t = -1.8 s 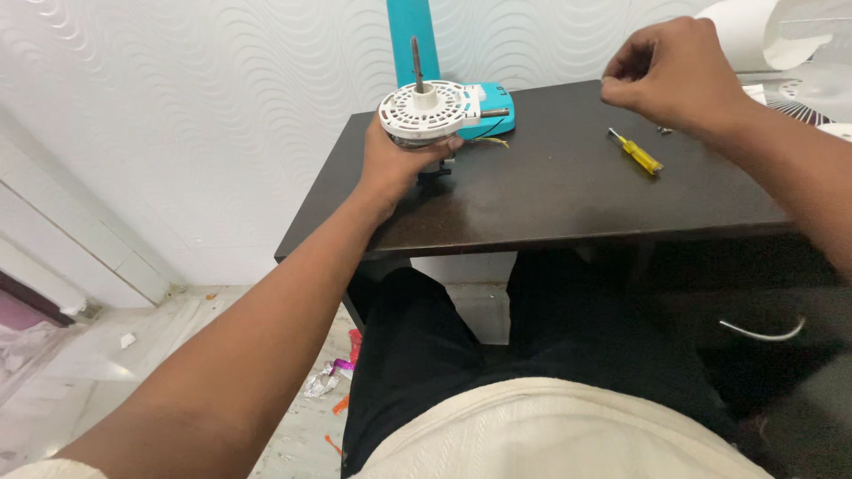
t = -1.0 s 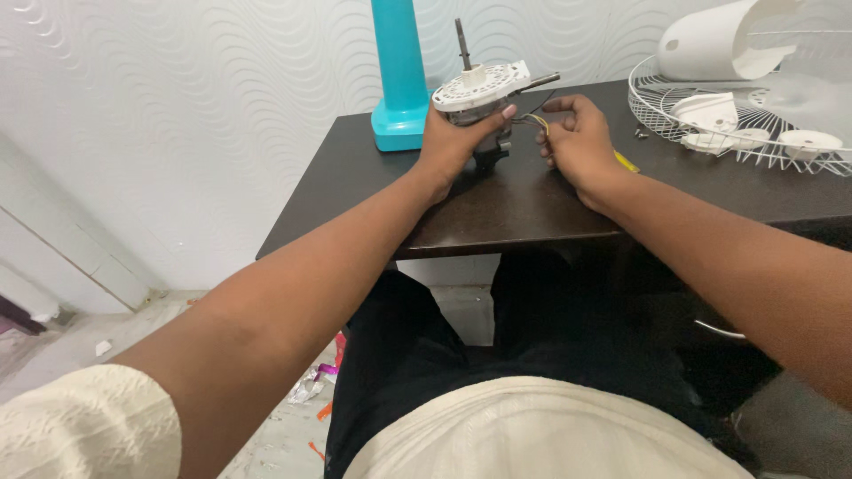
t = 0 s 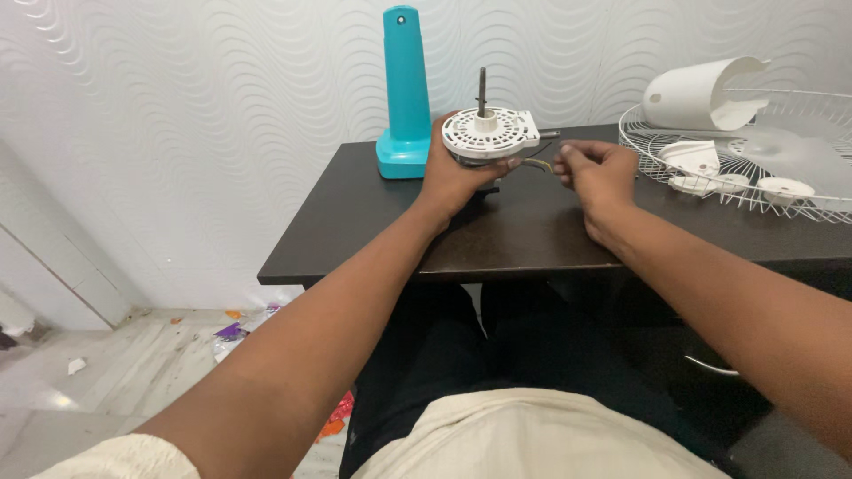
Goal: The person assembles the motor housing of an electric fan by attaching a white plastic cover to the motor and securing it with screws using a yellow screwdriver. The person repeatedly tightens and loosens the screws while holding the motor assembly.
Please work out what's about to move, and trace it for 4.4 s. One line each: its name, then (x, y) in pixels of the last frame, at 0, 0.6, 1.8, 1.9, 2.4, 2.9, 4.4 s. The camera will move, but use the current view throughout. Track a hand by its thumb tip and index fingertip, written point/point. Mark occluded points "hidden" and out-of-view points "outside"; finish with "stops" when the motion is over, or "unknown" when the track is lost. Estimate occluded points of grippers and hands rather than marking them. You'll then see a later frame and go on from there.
left hand: (515, 166)/(469, 115) (521, 181)/(488, 128) (506, 184)/(475, 115) (498, 183)/(476, 113) (495, 175)/(482, 102) (502, 172)/(473, 113) (498, 174)/(476, 114)
right hand: (565, 147)/(560, 150) (503, 178)/(516, 98) (497, 172)/(512, 104) (501, 176)/(513, 110) (495, 168)/(508, 103) (505, 171)/(497, 100) (511, 170)/(506, 99)

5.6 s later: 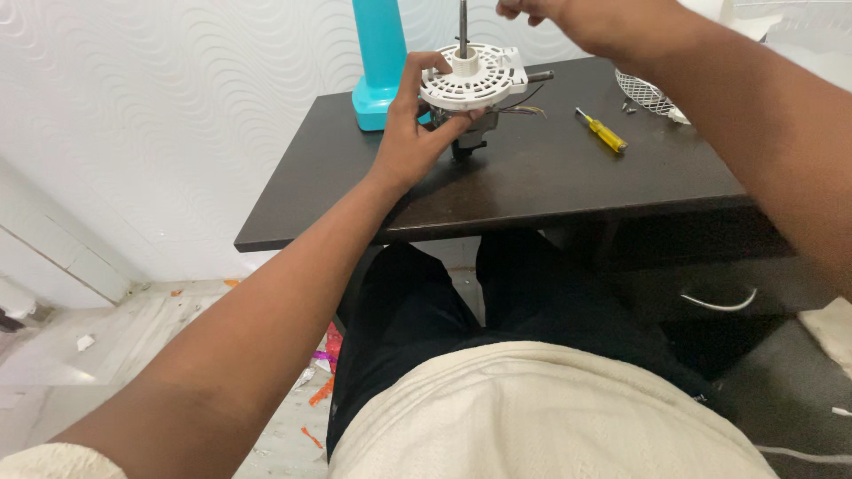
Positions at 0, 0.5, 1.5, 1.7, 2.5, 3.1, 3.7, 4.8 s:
right hand: (508, 8)/(512, 16) (486, 70)/(476, 61) (477, 78)/(473, 66) (479, 80)/(475, 66) (481, 80)/(473, 64) (482, 88)/(480, 76) (481, 88)/(475, 73) (478, 81)/(472, 63)

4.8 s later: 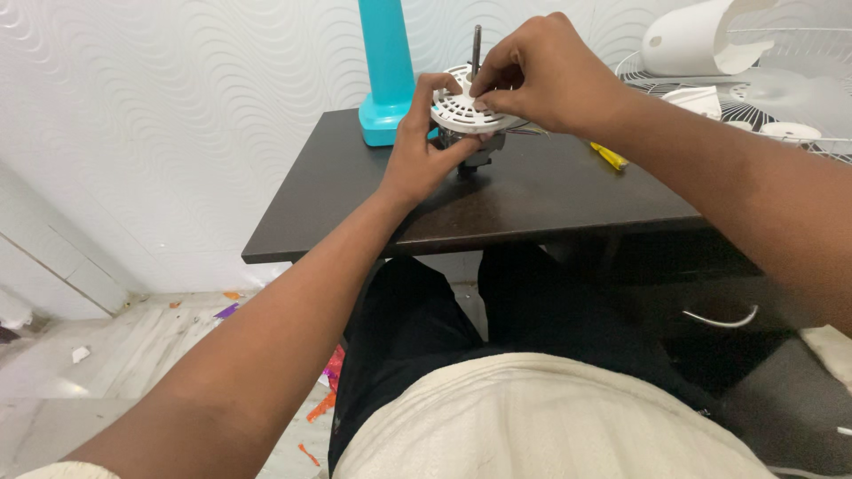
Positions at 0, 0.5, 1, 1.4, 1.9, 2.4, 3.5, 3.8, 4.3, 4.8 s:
yellow screwdriver: (606, 154) (606, 154) (606, 154) (598, 142) outside outside outside outside outside outside
right hand: (484, 103)/(478, 86) (490, 106)/(487, 97) (573, 65)/(560, 58) (609, 159)/(620, 148) outside outside outside outside outside outside

